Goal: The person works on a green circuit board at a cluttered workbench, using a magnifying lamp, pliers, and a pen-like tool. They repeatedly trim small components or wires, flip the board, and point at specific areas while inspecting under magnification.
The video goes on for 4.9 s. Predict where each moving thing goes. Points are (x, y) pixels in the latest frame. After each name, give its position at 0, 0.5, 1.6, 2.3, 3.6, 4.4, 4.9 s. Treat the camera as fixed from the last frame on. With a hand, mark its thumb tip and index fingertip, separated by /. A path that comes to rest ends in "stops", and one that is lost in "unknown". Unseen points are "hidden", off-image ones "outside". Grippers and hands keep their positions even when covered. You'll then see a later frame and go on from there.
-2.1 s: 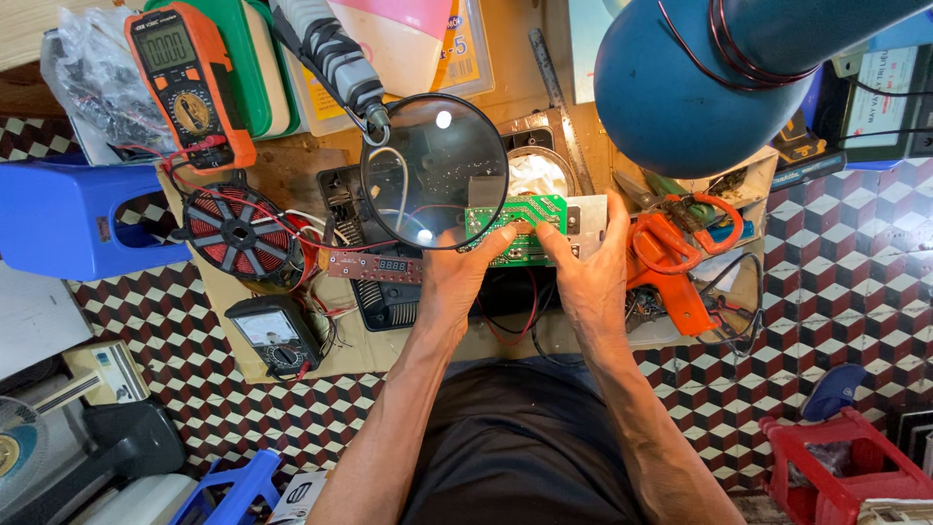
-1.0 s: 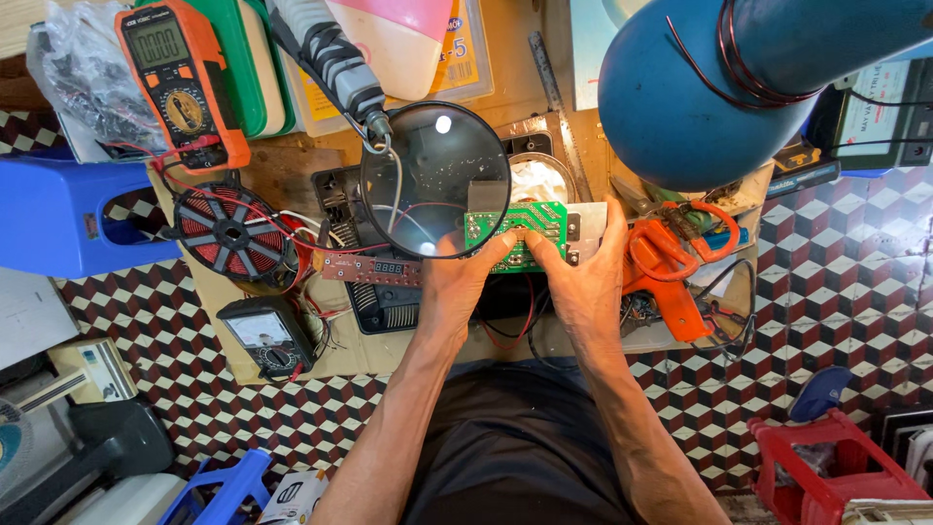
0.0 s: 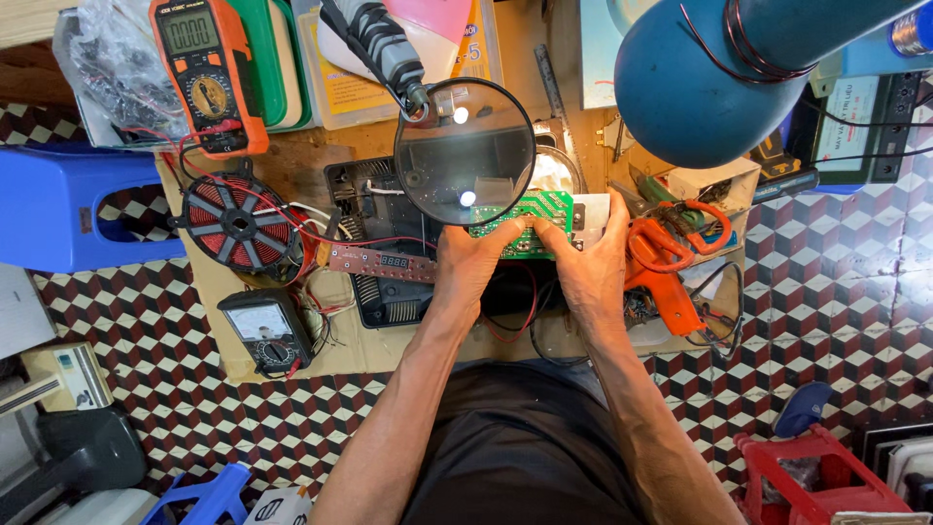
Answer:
left hand: (523, 223)/(511, 199) (524, 224)/(509, 200) (522, 223)/(509, 201) (519, 224)/(505, 198) (522, 218)/(521, 201) (517, 226)/(489, 202) (540, 290)/(547, 272)
right hand: (543, 223)/(605, 186) (595, 224)/(625, 198) (582, 222)/(625, 190) (563, 228)/(571, 216) (541, 228)/(554, 209) (536, 231)/(548, 226) (566, 297)/(562, 287)

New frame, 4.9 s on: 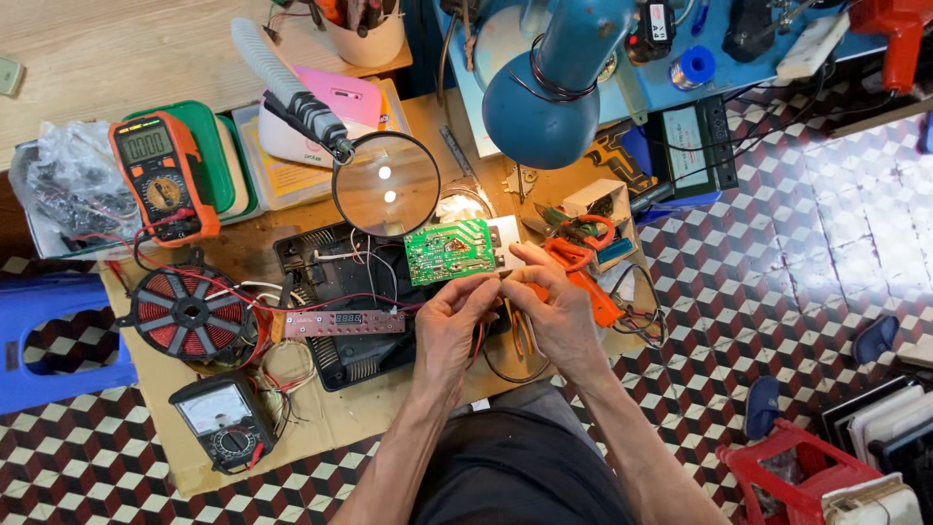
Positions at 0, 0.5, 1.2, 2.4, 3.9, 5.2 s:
orange-handled scissors: (571, 238) (570, 230) (637, 288) (596, 276) stops
left hand: (489, 287)/(494, 279) (496, 249)/(495, 246) (540, 208)/(539, 204) (545, 206)/(552, 208) (548, 207)/(551, 208) (543, 219)/(546, 219)
right hand: (510, 288)/(507, 284) (573, 257)/(580, 236) (627, 309)/(610, 300) (577, 276)/(571, 298) (576, 277)/(580, 299) (578, 291)/(573, 309)

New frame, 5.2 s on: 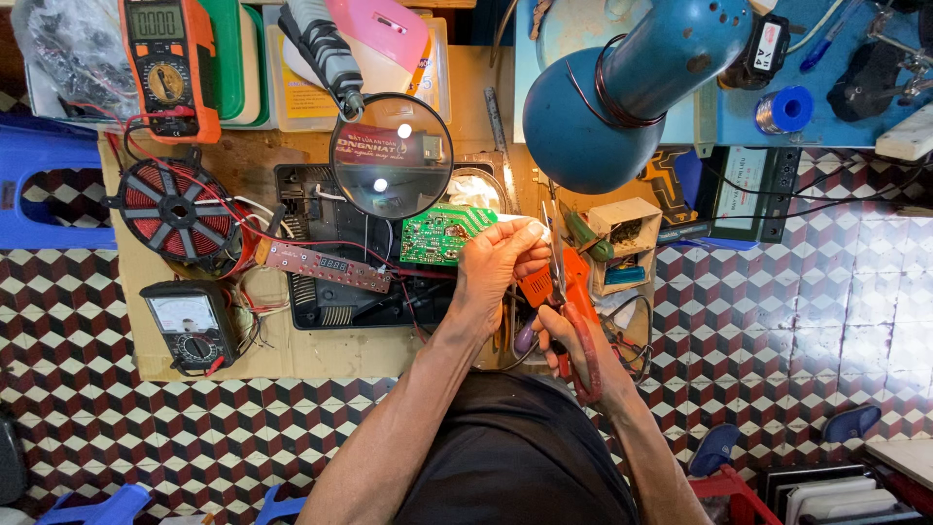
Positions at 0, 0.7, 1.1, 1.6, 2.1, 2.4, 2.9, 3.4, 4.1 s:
orange-handled scissors: (569, 306) (567, 310) (566, 311) (583, 297) (566, 248) (556, 239) (564, 252) stops
left hand: (531, 228)/(536, 228) (534, 227)/(532, 226) (533, 230)/(532, 230) (427, 245)/(430, 240) (449, 279)/(451, 269) (440, 290)/(440, 280) (436, 281)/(447, 274) (432, 289)/(443, 288) (407, 266)/(414, 261)
right hand: (548, 313)/(539, 328) (545, 311)/(547, 333) (545, 311)/(547, 337) (571, 310)/(602, 324) (562, 263)/(590, 261) (558, 254)/(570, 243) (496, 302)/(500, 285) (450, 311)/(452, 291) (476, 274)/(482, 257)

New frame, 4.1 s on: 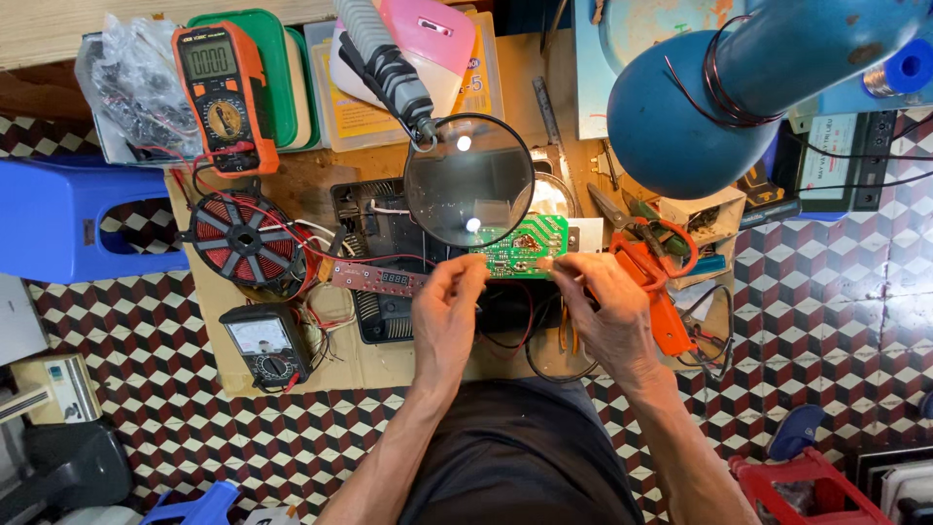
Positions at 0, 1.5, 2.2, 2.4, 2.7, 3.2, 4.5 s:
green circuit board with metal heatsink: (534, 245) (516, 250) (517, 252) (516, 253) (516, 253) (516, 252) (531, 245)
left hand: (478, 270)/(483, 264) (494, 281)/(465, 249) (510, 289)/(492, 253) (503, 283)/(485, 249) (499, 283)/(483, 248) (499, 283)/(482, 249) (468, 263)/(441, 236)
right hand: (554, 276)/(560, 258) (537, 252)/(537, 231) (535, 252)/(535, 232) (535, 252)/(534, 232) (534, 251)/(534, 233) (532, 251)/(534, 231) (575, 258)/(596, 233)

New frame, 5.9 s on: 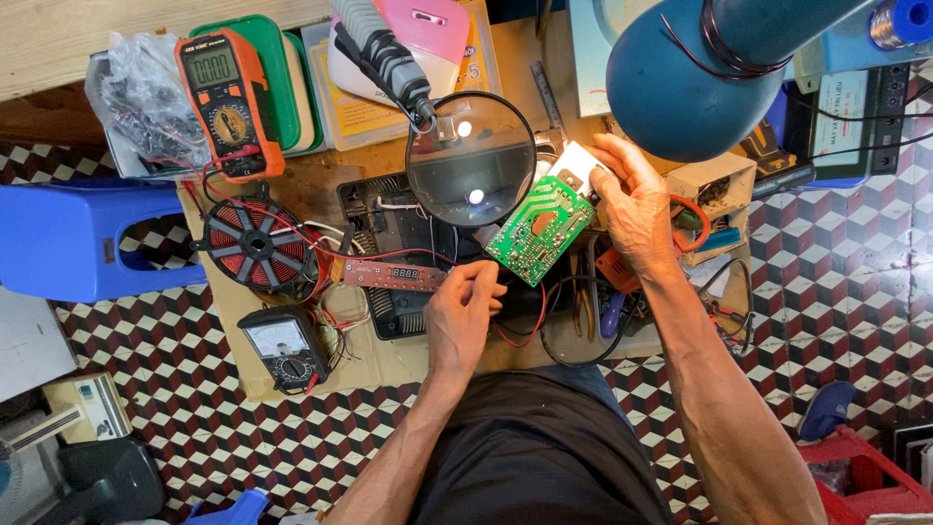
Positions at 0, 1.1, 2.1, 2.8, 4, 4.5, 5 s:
left hand: (491, 270)/(492, 267) (543, 226)/(541, 202) stops
right hand: (594, 169)/(597, 136) (562, 218)/(566, 194) stops

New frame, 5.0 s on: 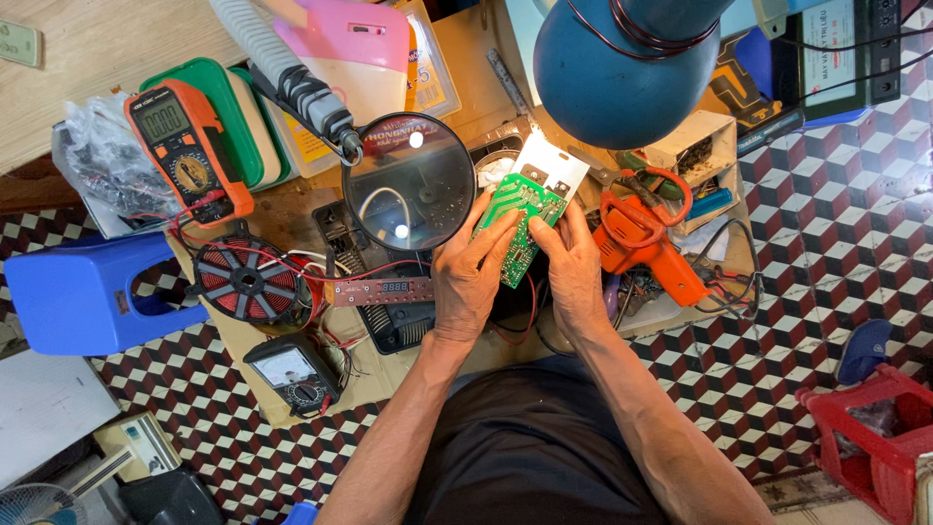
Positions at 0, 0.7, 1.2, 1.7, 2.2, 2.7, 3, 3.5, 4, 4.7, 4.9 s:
green circuit board with metal heatsink: (528, 211) (528, 212) (525, 218) (529, 222) (528, 219) (527, 226) (531, 256) (547, 303) (584, 354) (592, 260) (585, 256)
left hand: (515, 233)/(514, 211) (513, 237)/(511, 211) (458, 243)/(450, 215) (500, 262)/(473, 247) (516, 239)/(487, 221) (514, 242)/(484, 227) (513, 273)/(490, 256) (534, 312)/(514, 264) (578, 355)/(586, 289) (583, 278)/(554, 238) (578, 271)/(552, 226)
right hand: (535, 223)/(539, 189) (526, 221)/(538, 195) (525, 220)/(536, 196) (527, 224)/(542, 203) (529, 224)/(544, 202) (580, 183)/(586, 164) (613, 220)/(602, 205) (644, 283)/(607, 285) (587, 353)/(563, 320) (611, 257)/(596, 231) (601, 254)/(589, 222)

